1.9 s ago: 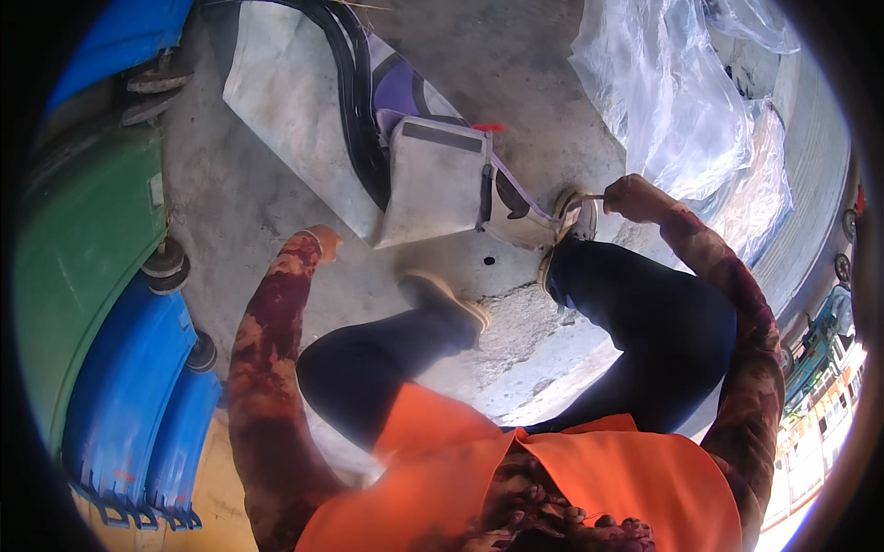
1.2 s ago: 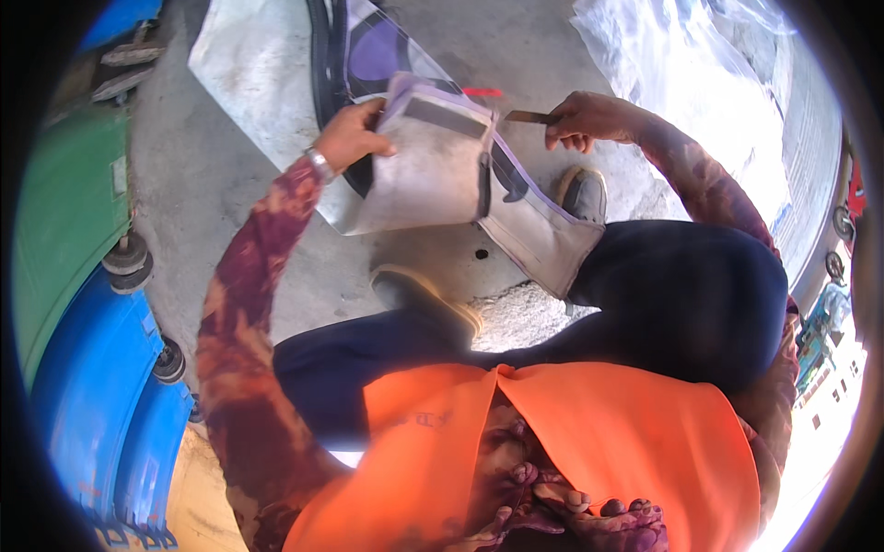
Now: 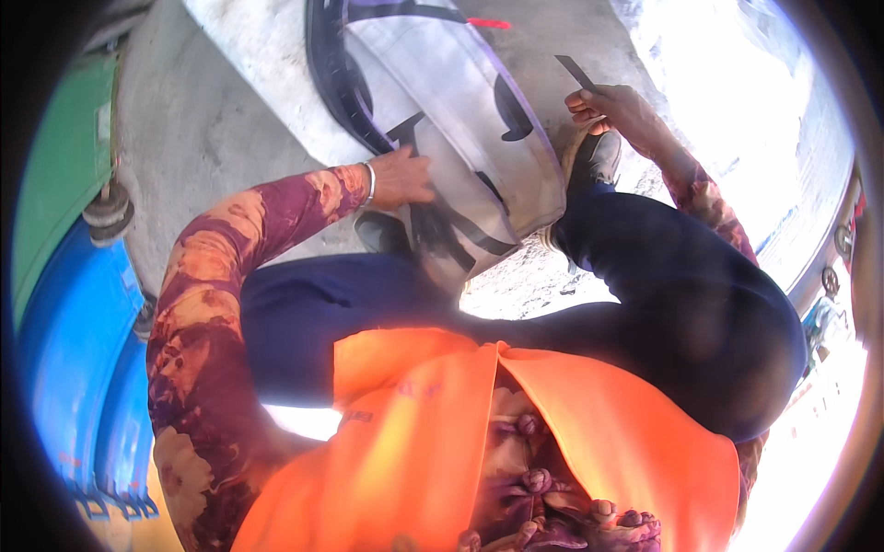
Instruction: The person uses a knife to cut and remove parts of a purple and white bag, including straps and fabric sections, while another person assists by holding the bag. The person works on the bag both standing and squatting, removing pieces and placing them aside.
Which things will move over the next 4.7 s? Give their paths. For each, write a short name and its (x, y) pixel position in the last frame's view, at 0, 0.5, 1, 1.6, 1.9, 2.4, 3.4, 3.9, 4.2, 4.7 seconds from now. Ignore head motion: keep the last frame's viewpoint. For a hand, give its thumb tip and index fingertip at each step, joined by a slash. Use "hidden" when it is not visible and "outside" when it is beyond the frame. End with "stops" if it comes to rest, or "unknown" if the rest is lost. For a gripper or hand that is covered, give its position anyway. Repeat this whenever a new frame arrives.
purple and white bag: (414, 110) outside (467, 4) (472, 12) (468, 16) (465, 17) (466, 13) (469, 7) stops
small knife: (579, 76) (686, 68) (617, 84) (569, 111) (552, 114) (489, 59) (542, 118) (540, 114) hidden hidden
left hand: (405, 199)/(423, 195) (508, 62)/(522, 52) (531, 100)/(548, 85) (527, 134)/(522, 121) (550, 134)/(536, 133) (558, 141)/(545, 155) (518, 102)/(520, 94) (522, 102)/(523, 102) (521, 95)/(521, 95) (516, 85)/(515, 85)
right hand: (584, 96)/(571, 106) (678, 91)/(656, 81) (615, 97)/(595, 97) (558, 123)/(563, 107) (562, 128)/(567, 118) (512, 60)/(512, 50) (552, 136)/(536, 148) (533, 130)/(518, 144) (528, 121)/(514, 138) (515, 112)/(503, 132)

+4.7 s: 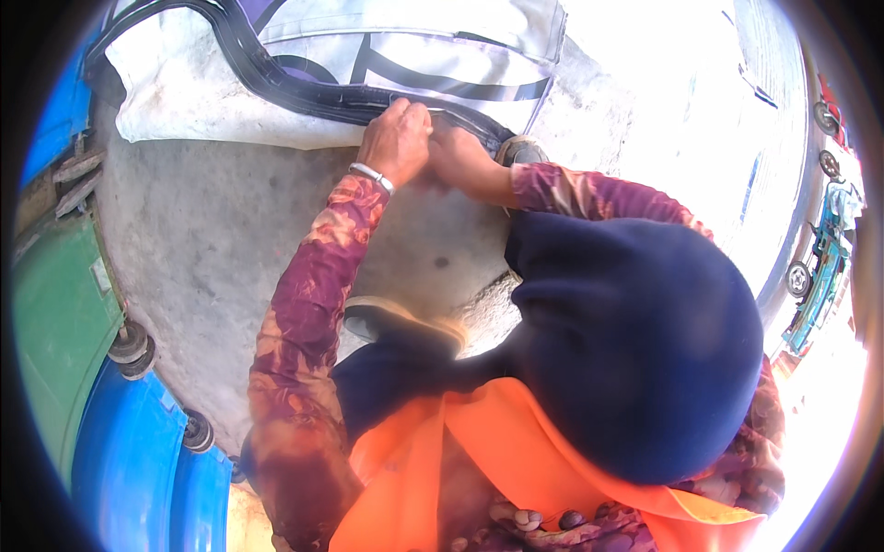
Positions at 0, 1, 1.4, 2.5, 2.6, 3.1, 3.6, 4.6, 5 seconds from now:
purple and white bag: (352, 66) (346, 75) (347, 77) (347, 75) (349, 69) (352, 69) (345, 75) (342, 61) (235, 30)
small knife: hidden (455, 145) (446, 144) (450, 127) (447, 128) (436, 132) (445, 84) (428, 139) (425, 123)
left hand: (419, 128)/(417, 127) (418, 133)/(419, 116) (420, 130)/(425, 126) (417, 134)/(424, 122) (414, 132)/(423, 122) (413, 137)/(420, 126) (342, 100)/(335, 101) (379, 107)/(373, 133) (381, 100)/(374, 121)
right hand: (428, 154)/(427, 178) (473, 128)/(482, 143) (456, 136)/(466, 148) (452, 118)/(465, 130) (443, 125)/(459, 134) (444, 125)/(456, 133) (460, 92)/(469, 102) (445, 124)/(442, 123) (423, 114)/(408, 114)

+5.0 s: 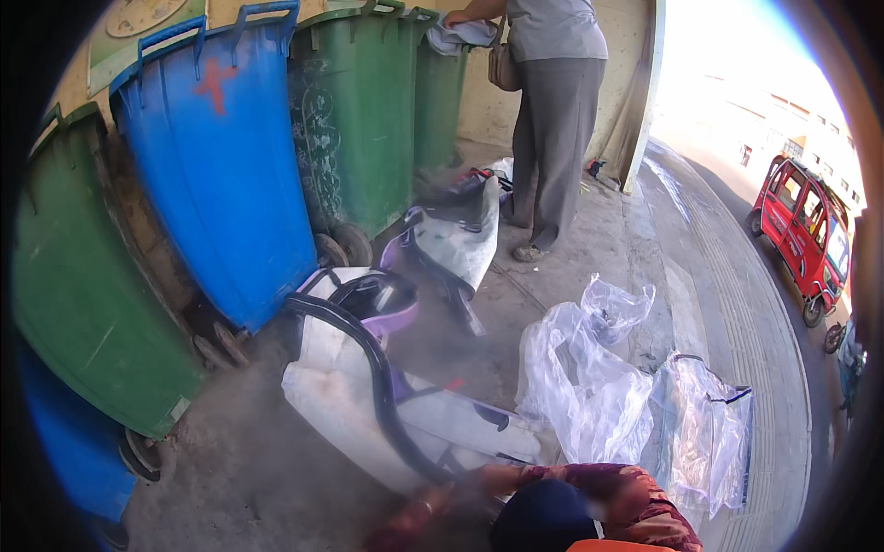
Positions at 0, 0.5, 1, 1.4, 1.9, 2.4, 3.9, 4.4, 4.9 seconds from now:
purple and white bag: (380, 386) (384, 387) (439, 448) (439, 452) (440, 457) (435, 459) (393, 460) (379, 468) (375, 440)
small knife: (477, 497) (478, 486) (479, 475) (478, 476) (478, 489) (501, 543) (508, 374) (444, 400) (390, 367)
left hand: (449, 479)/(438, 491) (471, 489)/(463, 489) (480, 500)/(458, 501) (468, 499)/(472, 487) (458, 500)/(466, 491) (457, 496)/(458, 494) (377, 519)/(357, 510) (315, 514)/(315, 498) (320, 514)/(318, 511)
right hand: (475, 493)/(466, 492) (481, 500)/(470, 500) (486, 482)/(488, 475) (483, 484)/(484, 478) (481, 493)/(475, 490) (506, 535)/(500, 536) (508, 381)/(503, 377) (444, 411)/(447, 411) (381, 375)/(388, 380)

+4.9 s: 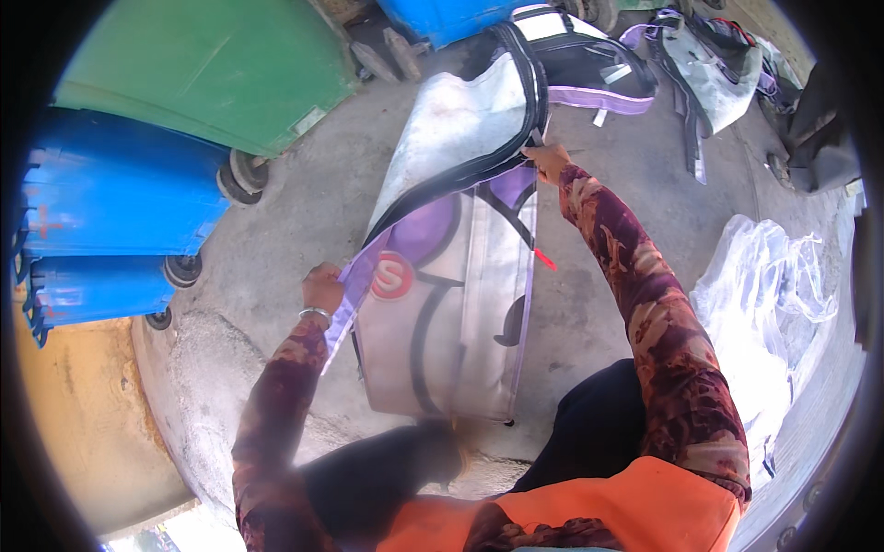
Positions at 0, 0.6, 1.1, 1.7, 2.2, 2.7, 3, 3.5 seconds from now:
purple and white bag: (456, 221) (454, 211) (445, 203) (475, 277) (484, 261) (527, 263) (486, 256) (528, 236)
small knife: (536, 141) hidden hidden hidden (648, 227) (585, 318) (580, 364) (693, 321)
left hand: (334, 278)/(335, 273) (533, 307)/(508, 258) (338, 339)/(361, 331) (407, 265)/(389, 211) (431, 254)/(428, 218) (477, 249)/(484, 223) (292, 197)/(269, 183) (555, 324)/(591, 262)
right hand: (518, 144)/(526, 156) (456, 60)/(440, 45) (468, 147)/(471, 142) (592, 147)/(588, 144) (630, 240)/(635, 247) (562, 324)/(564, 336) (568, 373)/(567, 378) (672, 320)/(668, 317)

